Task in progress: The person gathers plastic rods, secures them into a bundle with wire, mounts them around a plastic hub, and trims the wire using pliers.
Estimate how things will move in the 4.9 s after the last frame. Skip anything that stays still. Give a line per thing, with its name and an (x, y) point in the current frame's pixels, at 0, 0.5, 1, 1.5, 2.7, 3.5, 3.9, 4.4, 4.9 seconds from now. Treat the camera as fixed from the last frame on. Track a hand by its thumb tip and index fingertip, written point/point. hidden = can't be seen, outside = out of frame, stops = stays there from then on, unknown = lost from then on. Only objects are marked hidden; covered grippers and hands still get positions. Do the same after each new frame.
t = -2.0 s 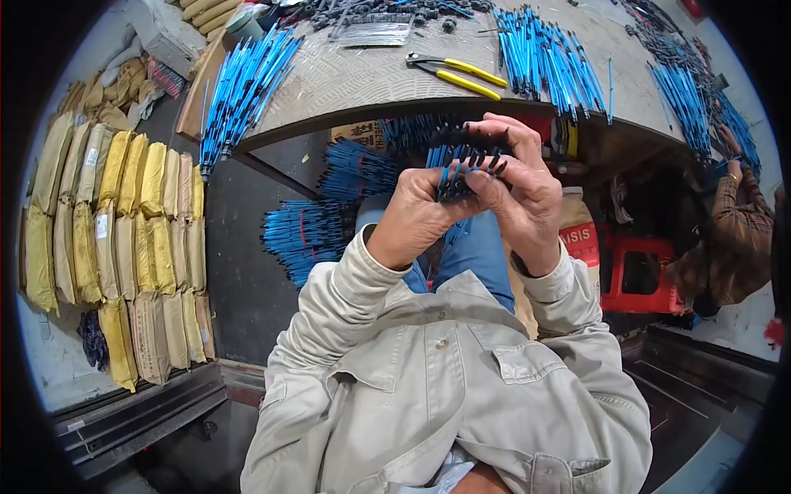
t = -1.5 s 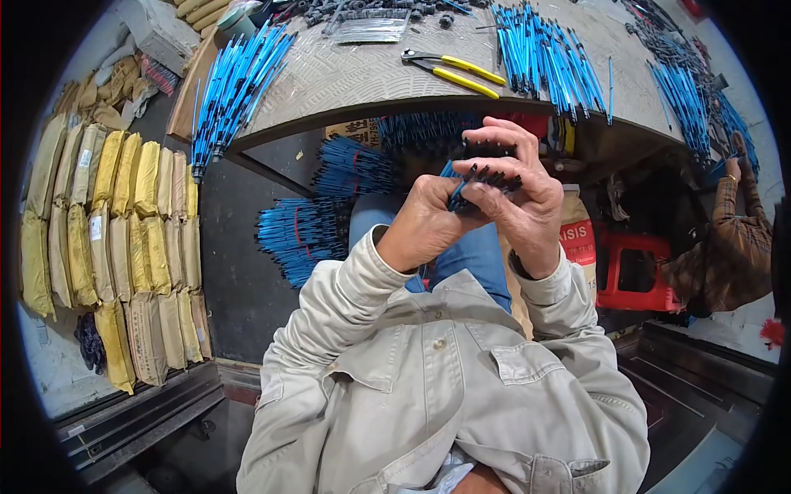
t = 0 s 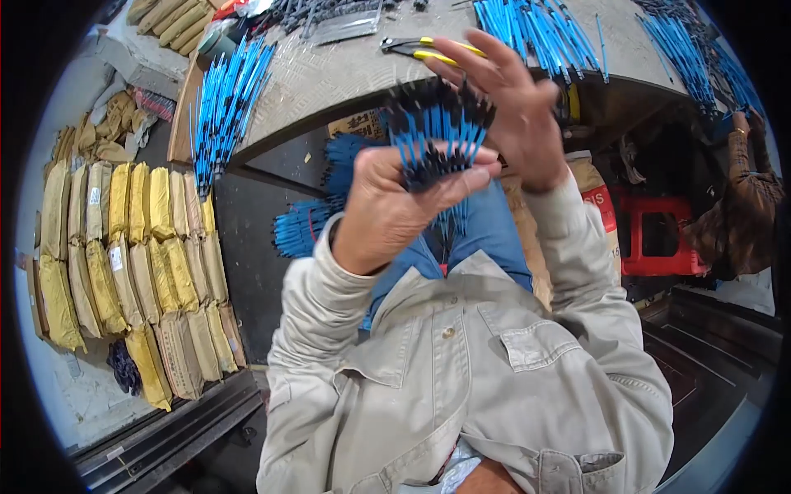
bundle of blue plastic rods: (439, 148) (368, 143) (315, 261) (339, 102) (331, 75) (329, 76) stops
thin metal wire: hidden hidden hidden hidden (341, 58) (330, 59) (327, 61) (321, 64) (317, 66)
left hand: (483, 182)/(486, 159) (381, 90)/(402, 68) (274, 286)/(340, 242) (362, 131)/(371, 109) (345, 87)/(355, 74) (342, 88)/(353, 77) (340, 88)/(350, 80) (339, 90)/(346, 85) (336, 91)/(344, 86)
right hand: (561, 95)/(479, 66) (470, 185)/(380, 213) (440, 205)/(364, 128) outside/(372, 26) (373, 57)/(351, 44) (365, 63)/(338, 44) (359, 64)/(339, 49) stops

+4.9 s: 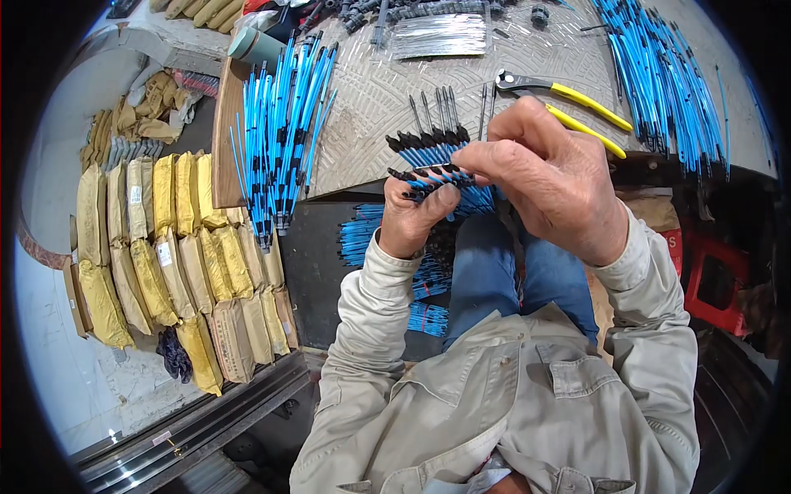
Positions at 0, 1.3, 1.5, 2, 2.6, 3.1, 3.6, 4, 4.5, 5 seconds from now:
thin metal wire: (435, 168) (429, 173) (431, 175) (451, 153) (452, 161) (446, 165) (444, 164) (446, 168) (437, 151) (442, 152)
thin metal wire: hidden hidden hidden hidden (475, 46) (490, 106) (485, 110) (464, 112) (461, 121) (454, 115)
left hand: (453, 186)/(461, 172) (452, 201)/(458, 180) (465, 200)/(467, 179) (482, 191)/(486, 161) (482, 191)/(488, 175) (482, 193)/(487, 176) (485, 193)/(490, 174) (488, 197)/(491, 176) (479, 190)/(484, 175) (479, 190)/(483, 178)
right hand: (492, 171)/(476, 155) (483, 181)/(467, 160) (478, 188)/(446, 160) (432, 20)/(433, 15) (478, 41)/(474, 39) (543, 123)/(500, 107) (542, 127)/(493, 106) (514, 124)/(475, 107) (489, 129)/(457, 115) (477, 120)/(459, 107)

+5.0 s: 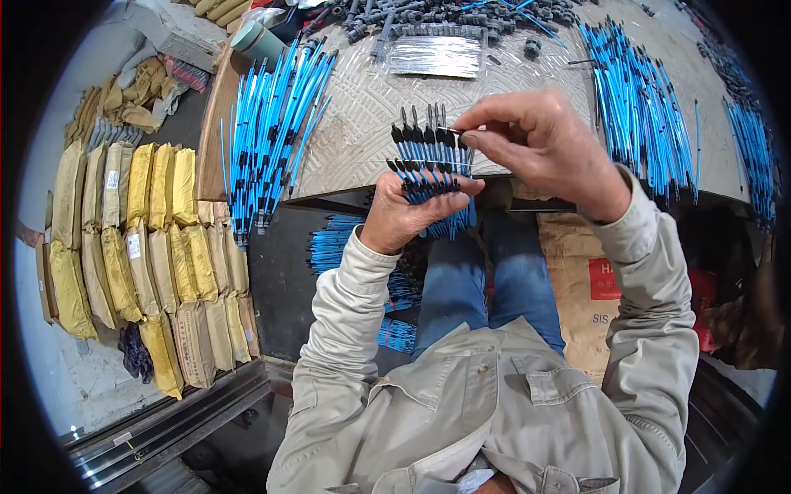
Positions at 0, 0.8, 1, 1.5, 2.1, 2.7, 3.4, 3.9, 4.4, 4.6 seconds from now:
bundle of blue plastic rods: (433, 158) (430, 162) (431, 165) (428, 171) (428, 175) (417, 175) stops
thin metal wire: (433, 163) (434, 171) (433, 175) (430, 182) (426, 192) (420, 195) (423, 197) (425, 198) (430, 196) (432, 196)
thin metal wire: (451, 130) (446, 131) (441, 133) (437, 140) (438, 150) (422, 152) (423, 156) (422, 155) (416, 157) (415, 155)
left hand: (464, 201)/(468, 190) (463, 203)/(466, 187) (466, 209)/(467, 185) (462, 210)/(465, 187) (463, 213)/(468, 189) stops
right hand: (472, 136)/(456, 123) (471, 136)/(454, 123) (465, 141)/(452, 126) (453, 153)/(448, 141) (448, 164)/(445, 151) (435, 166)/(429, 151) (441, 160)/(432, 147) (448, 158)/(434, 148) (428, 172)/(423, 148) (426, 168)/(419, 146)

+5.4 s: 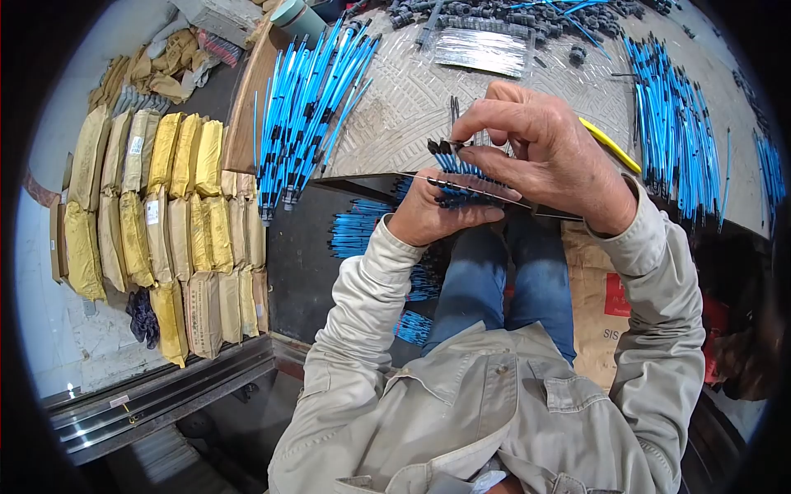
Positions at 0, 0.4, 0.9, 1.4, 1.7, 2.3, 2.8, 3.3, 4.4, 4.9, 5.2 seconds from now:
bundle of blue plastic rods: (460, 170) (461, 173) (462, 183) (464, 190) (480, 175) (490, 174) (493, 190) (493, 185) (488, 216) (486, 217) (493, 211)
thin metal wire: (470, 190) (467, 191) (460, 193) (468, 203) (471, 198) (488, 205) (488, 240) (492, 223) (506, 239) stops
thin metal wire: (457, 144) (457, 144) (458, 152) (461, 150) (482, 157) (494, 160) (492, 198) (507, 183) (505, 213) stops
yellow-handled pliers: (587, 130) (587, 130) (587, 130) (587, 130) (587, 130) (587, 130) (587, 130) (570, 106) (562, 97) stops
left hand: (498, 219)/(508, 196) (498, 221)/(508, 198) (490, 226)/(503, 202) (500, 227)/(513, 199) (506, 222)/(517, 197) (507, 224)/(524, 203) (505, 240)/(524, 222) (505, 235)/(524, 216) (450, 280)/(462, 212) (456, 236)/(497, 164) (462, 226)/(511, 159)
right hand: (472, 156)/(468, 137) (469, 153)/(468, 136) (462, 166)/(460, 145) (461, 160)/(470, 142) (537, 176)/(549, 163) (507, 172)/(485, 132) (501, 163)/(480, 118) (506, 167)/(484, 126) (485, 154)/(473, 132) (489, 144)/(477, 121) (480, 43)/(475, 37)

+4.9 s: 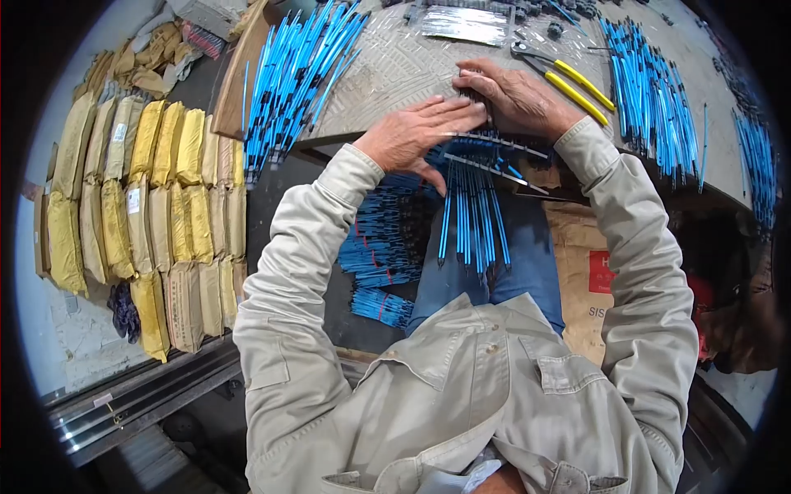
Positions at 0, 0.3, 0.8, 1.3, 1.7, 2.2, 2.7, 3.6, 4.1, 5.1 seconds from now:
bundle of blue plastic rods: (472, 167) (479, 162) (479, 155) (478, 159) (479, 159) (482, 161) (479, 158) (484, 161) (483, 161) (482, 190)
thin metal wire: (494, 172) (494, 172) (494, 172) (494, 172) (494, 172) (494, 172) (494, 172) (494, 172) (494, 172) (459, 161)
thin metal wire: hidden hidden hidden (500, 70) (497, 69) (493, 68) (488, 69) (476, 67) (473, 70) hidden
left hand: (443, 189)/(481, 116) (448, 179)/(495, 112) (460, 132)/(496, 109) (452, 163)/(497, 107) (451, 164)/(495, 109) (454, 163)/(496, 109) (450, 158)/(496, 109) (453, 163)/(495, 109) (460, 149)/(499, 109) (480, 175)/(505, 120)
right hand: (473, 97)/(461, 79) (465, 12)/(460, 10) (464, 2)/(469, 1) (532, 81)/(523, 73) (525, 75)/(516, 72) (518, 69)/(510, 66) (507, 69)/(503, 66) (493, 69)/(493, 63) (497, 71)/(500, 64) (494, 177)/(484, 156)

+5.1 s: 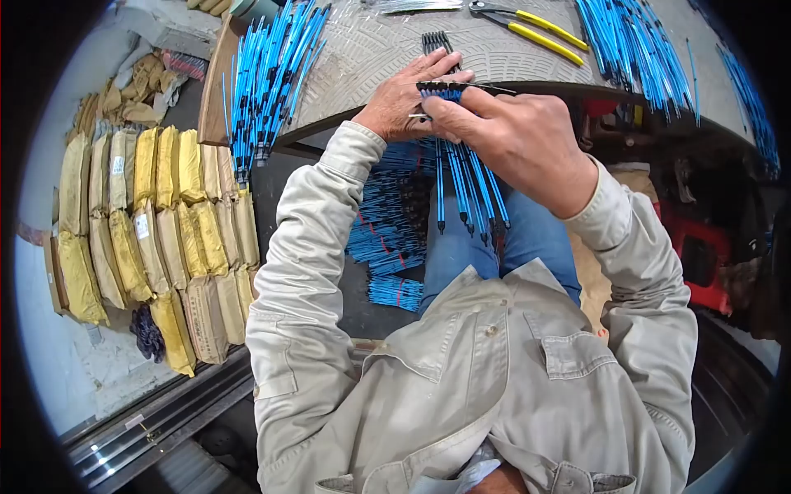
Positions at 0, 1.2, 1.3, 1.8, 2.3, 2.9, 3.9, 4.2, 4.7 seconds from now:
bundle of blue plastic rods: (457, 146) (463, 155) (462, 155) (453, 144) (457, 111) (550, 138) (584, 210) (580, 217) (567, 243)
thin metal wire: (420, 117) (425, 120) (422, 120) hidden hidden hidden (548, 179) (544, 186) (570, 201)
thin metal wire: (463, 86) (463, 86) (463, 86) (466, 76) (468, 67) (632, 79) (585, 174) (589, 177) (584, 189)
gray plastic hub: outside outside outside outside outside outside outside (549, 107) (537, 178)
left hand: (458, 135)/(472, 76) (451, 119)/(475, 78) (450, 119)/(474, 78) (460, 121)/(469, 76) (470, 112)/(459, 75) (552, 173)/(557, 132) outside (551, 99)/(555, 89) (525, 169)/(532, 158)
right hand: (459, 127)/(443, 107) (467, 132)/(447, 116) (464, 133)/(444, 115) (446, 108)/(423, 85) (473, 112)/(481, 40) (529, 125)/(510, 84) (569, 198)/(559, 190) (564, 210)/(553, 193) (551, 229)/(539, 200)

